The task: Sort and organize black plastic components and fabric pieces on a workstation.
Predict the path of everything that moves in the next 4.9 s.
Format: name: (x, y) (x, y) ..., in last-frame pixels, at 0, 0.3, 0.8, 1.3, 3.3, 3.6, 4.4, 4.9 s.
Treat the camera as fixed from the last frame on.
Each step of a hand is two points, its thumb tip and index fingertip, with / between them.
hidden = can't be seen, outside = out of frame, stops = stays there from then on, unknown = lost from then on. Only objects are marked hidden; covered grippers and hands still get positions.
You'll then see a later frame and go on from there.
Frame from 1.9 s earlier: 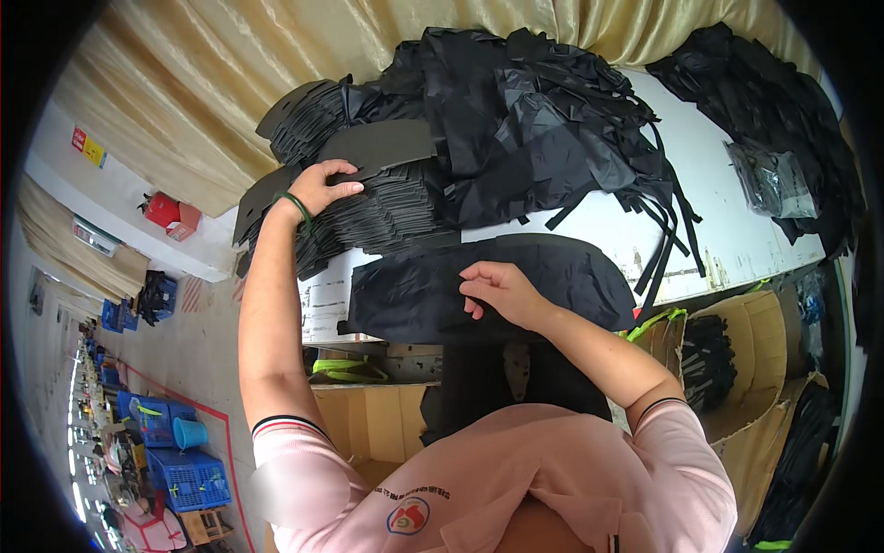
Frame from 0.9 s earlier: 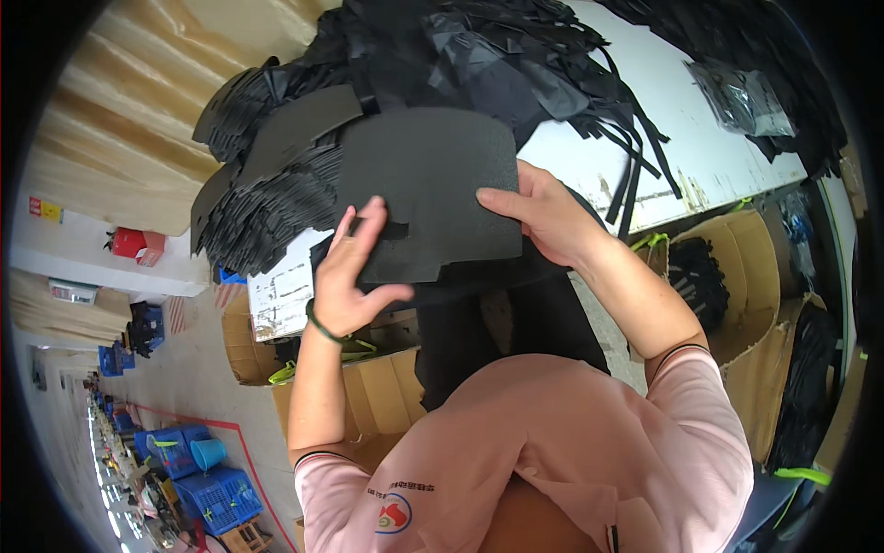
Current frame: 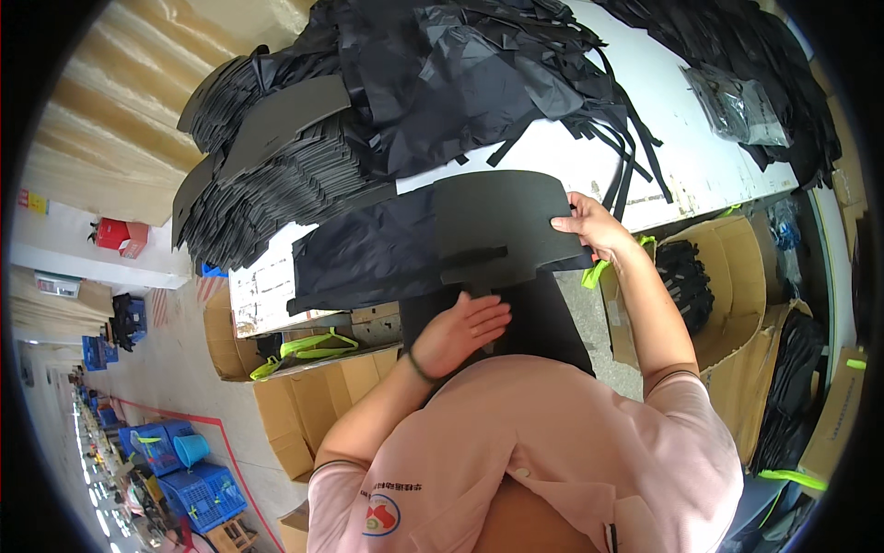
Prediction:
black fabric piece with strap: (463, 118) (463, 118) (463, 118) (463, 118) (439, 122) (453, 233) (448, 234) (435, 239)
left hand: (463, 293)/(492, 301) (486, 259)/(494, 248) (490, 268)/(494, 254) (515, 326)/(526, 311) (298, 261)/(292, 259) (328, 281)/(326, 266) (315, 290)/(319, 281) (263, 284)/(274, 269)
right hand: (552, 224)/(553, 209) (549, 228)/(550, 207) (548, 235)/(552, 207) (554, 223)/(562, 205) (591, 44)/(572, 24) (601, 197)/(592, 187) (586, 226)/(585, 213) (518, 300)/(493, 249)

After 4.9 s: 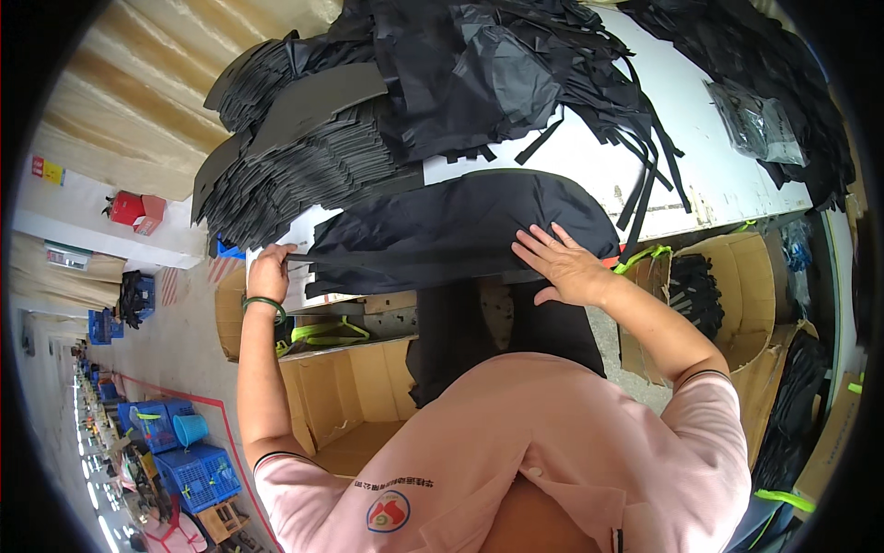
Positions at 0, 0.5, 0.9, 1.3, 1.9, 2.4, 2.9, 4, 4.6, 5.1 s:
dark gray slotted foam panel: (318, 101) (318, 101) (323, 95) (272, 90) (350, 118) (442, 139) (501, 215) (540, 224) (545, 214) (560, 229)
black fabric piece with strap: (463, 231) (446, 240) (446, 240) (446, 240) (446, 240) (446, 240) (372, 248) (396, 238) stops
left hand: (284, 263)/(297, 248) (319, 149)/(304, 111) (322, 142)/(311, 124) (268, 125)/(266, 107) (370, 212)/(347, 189) (366, 226)/(401, 182) (267, 248)/(255, 231) (515, 259)/(519, 248) (532, 298)/(551, 303) (530, 307)/(544, 253)
right hand: (540, 298)/(519, 245) (408, 218)/(394, 198) (413, 231)/(401, 224) (411, 240)/(412, 237) (410, 218)/(418, 213) (488, 247)/(453, 205) (549, 232)/(551, 220) (582, 240)/(586, 224) (586, 233)/(593, 216) (546, 154)/(542, 144)

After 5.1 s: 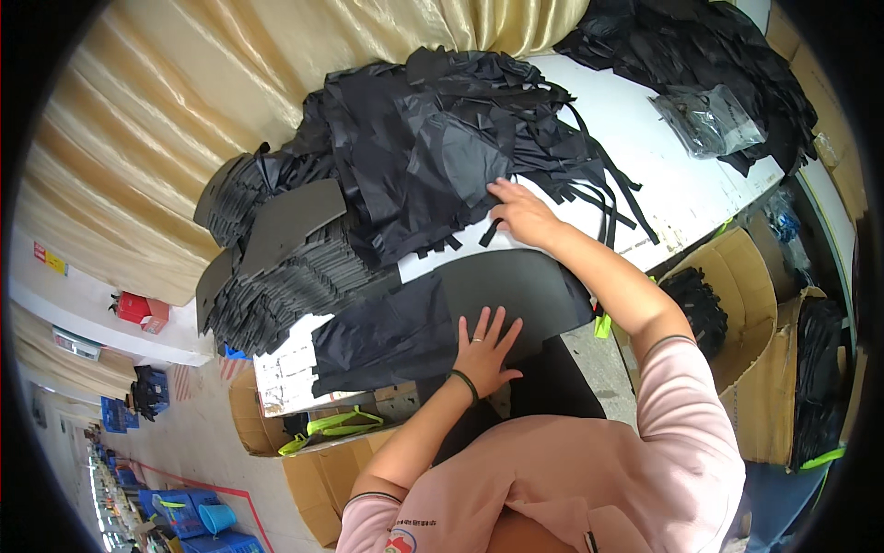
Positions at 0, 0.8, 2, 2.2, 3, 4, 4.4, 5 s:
dark gray slotted foam panel: (291, 221) (291, 221) (291, 221) (291, 221) (291, 221) (291, 221) (294, 215) (384, 247)
black fabric piece with strap: (442, 187) (444, 187) (264, 270) (294, 255) (451, 329) (381, 344) stops
left hand: (518, 375)/(521, 323) (520, 365)/(518, 319) (367, 217)/(325, 201) (348, 242)/(315, 229) (327, 379)/(331, 360) (353, 343)/(370, 328) (301, 263)/(284, 235) (375, 324)/(363, 293)
right hand: (507, 228)/(502, 218) (502, 210)/(494, 206) (141, 254)/(143, 233) (138, 196)/(144, 174) (601, 304)/(601, 297) (410, 341)/(383, 290) (399, 325)/(390, 317) (383, 314)/(392, 312)

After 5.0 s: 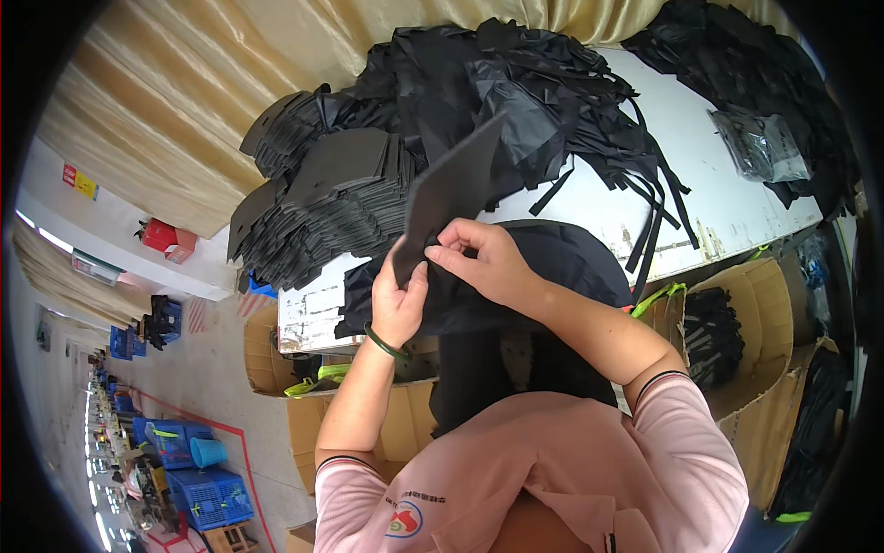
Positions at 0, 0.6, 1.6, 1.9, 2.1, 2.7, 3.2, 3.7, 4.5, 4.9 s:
dark gray slotted foam panel: (449, 191) (462, 199) (550, 274) (545, 273) (547, 276) (555, 269) stops
black fabric piece with strap: (525, 138) (525, 138) (525, 138) (525, 138) (525, 138) (525, 138) (518, 134) (483, 147) (404, 199) (367, 231)
left hand: (423, 266)/(417, 234) (429, 274)/(437, 249) (366, 311)/(363, 308) (518, 304)/(544, 306) (530, 302)/(535, 294) (568, 379)/(572, 369) (547, 349)/(556, 295) (451, 157)/(445, 143) (345, 175)/(349, 158) (320, 185)/(337, 163)
right hand: (436, 256)/(445, 256) (461, 266)/(472, 252) (600, 285)/(605, 276) (601, 279)/(603, 271) (600, 287)/(603, 275) (615, 275)/(620, 266) (537, 156)/(532, 146) (492, 160)/(481, 111) (484, 137)/(486, 124) (441, 239)/(414, 169)

